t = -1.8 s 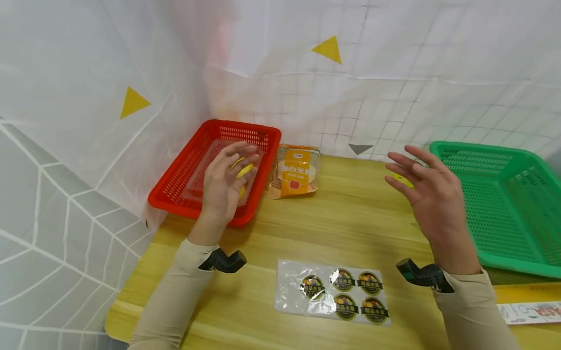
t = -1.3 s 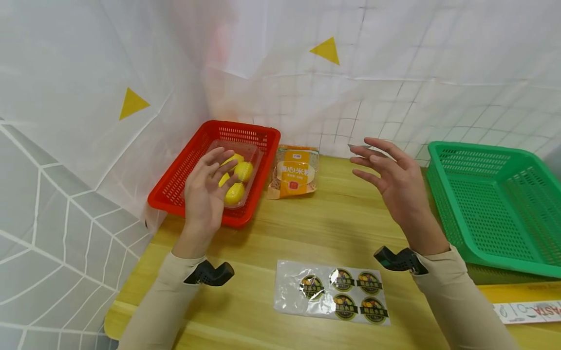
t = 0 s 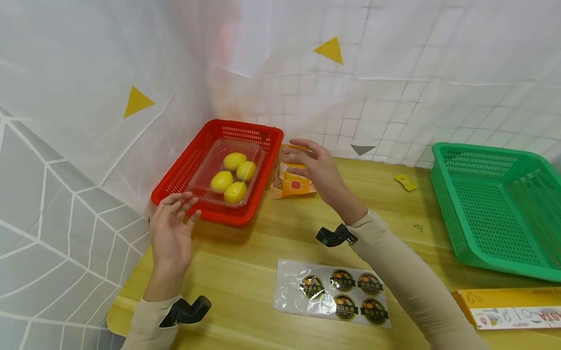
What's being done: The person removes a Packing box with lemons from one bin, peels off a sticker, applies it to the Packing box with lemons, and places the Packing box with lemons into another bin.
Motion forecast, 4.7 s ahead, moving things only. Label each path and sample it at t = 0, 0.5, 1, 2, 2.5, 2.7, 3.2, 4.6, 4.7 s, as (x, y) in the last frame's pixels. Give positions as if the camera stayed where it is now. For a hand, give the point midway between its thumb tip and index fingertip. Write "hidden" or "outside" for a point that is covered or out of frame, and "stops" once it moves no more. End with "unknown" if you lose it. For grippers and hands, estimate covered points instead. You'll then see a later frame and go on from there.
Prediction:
clear plastic box of lemons: (229, 174) (229, 174) (229, 174) (229, 174) (224, 173) (224, 173) (222, 174) (217, 155) (217, 154)
left hand: (184, 197) (177, 211) (189, 209) stops
right hand: (296, 147) (278, 143) (264, 142) (249, 148) (255, 156) (256, 159) (251, 168) (257, 148) (255, 146)

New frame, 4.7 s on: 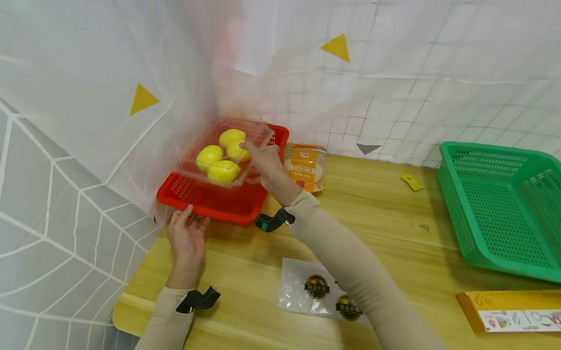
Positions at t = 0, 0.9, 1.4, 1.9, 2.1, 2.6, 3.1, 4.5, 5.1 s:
clear plastic box of lemons: (224, 153) (233, 151) (247, 158) (271, 165) (280, 168) (305, 175) (320, 185) (340, 212) (342, 218)
left hand: (194, 209) (194, 208) (194, 207) (194, 207) (194, 208) (194, 209) (194, 208) (203, 212) (233, 223)
right hand: (260, 145) (265, 142) (281, 150) (300, 150) (311, 152) (336, 161) (352, 170) (369, 194) (368, 199)

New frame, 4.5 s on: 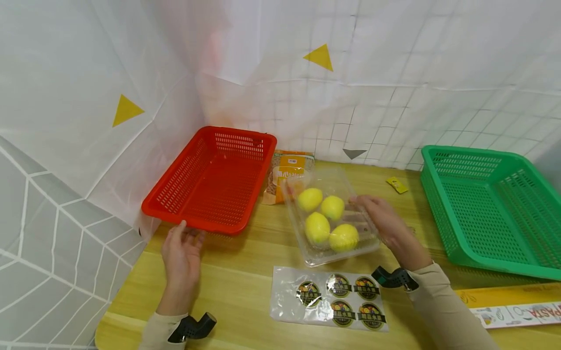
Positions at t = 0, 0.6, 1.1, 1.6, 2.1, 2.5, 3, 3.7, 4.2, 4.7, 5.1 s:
left hand: (190, 221) (221, 232) (260, 243) (285, 237) (289, 212) (288, 198) (292, 202) (295, 218) (293, 223) (297, 246) (308, 267)
right hand: (356, 198) (356, 203) (357, 203) (370, 199) (380, 218) (382, 228) (384, 218) (389, 204) (391, 200) (396, 206) (368, 239)

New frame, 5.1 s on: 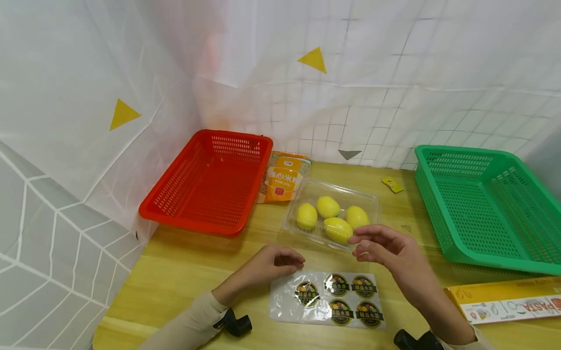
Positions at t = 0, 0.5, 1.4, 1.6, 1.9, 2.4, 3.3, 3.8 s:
left hand: (306, 267) (308, 271) (307, 273) (307, 272) (307, 279) (308, 286) (312, 289) (315, 289)
right hand: (365, 237) (335, 272) (323, 285) (320, 288) (316, 292) (315, 294) (318, 293) (321, 288)

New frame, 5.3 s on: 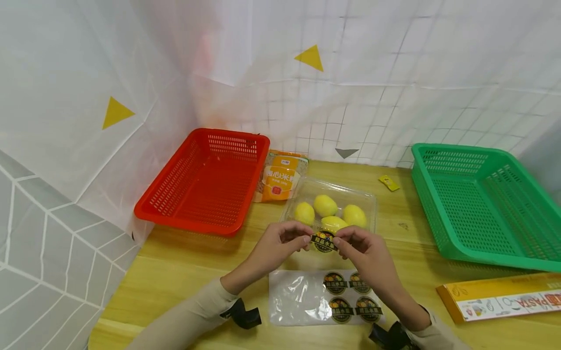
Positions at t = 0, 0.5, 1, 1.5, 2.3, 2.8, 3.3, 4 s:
round black and gold sticker: (324, 241) (330, 216) (331, 208) stops
left hand: (319, 237) (319, 211) (320, 211) (324, 205) (332, 217) stops
right hand: (340, 240) (346, 217) (345, 207) (345, 202) (344, 202) (347, 204) (335, 210) (339, 220)

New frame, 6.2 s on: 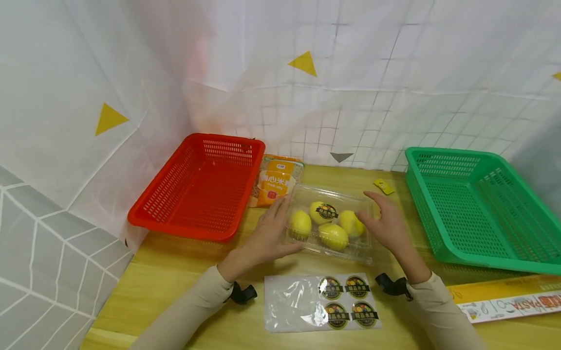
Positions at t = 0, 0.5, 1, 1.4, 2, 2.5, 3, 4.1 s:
clear plastic box of lemons: (326, 223) (326, 224) (324, 224) (323, 223) (320, 221) (317, 215) stops
round black and gold sticker: (326, 212) (326, 212) (324, 210) (324, 208) (321, 206) (317, 199) stops
left hand: (303, 221) (293, 234) (294, 231) (290, 221) (307, 216) (301, 207) stops
right hand: (365, 203) (368, 204) (368, 212) (371, 215) (369, 222) (400, 216) (473, 218) outside

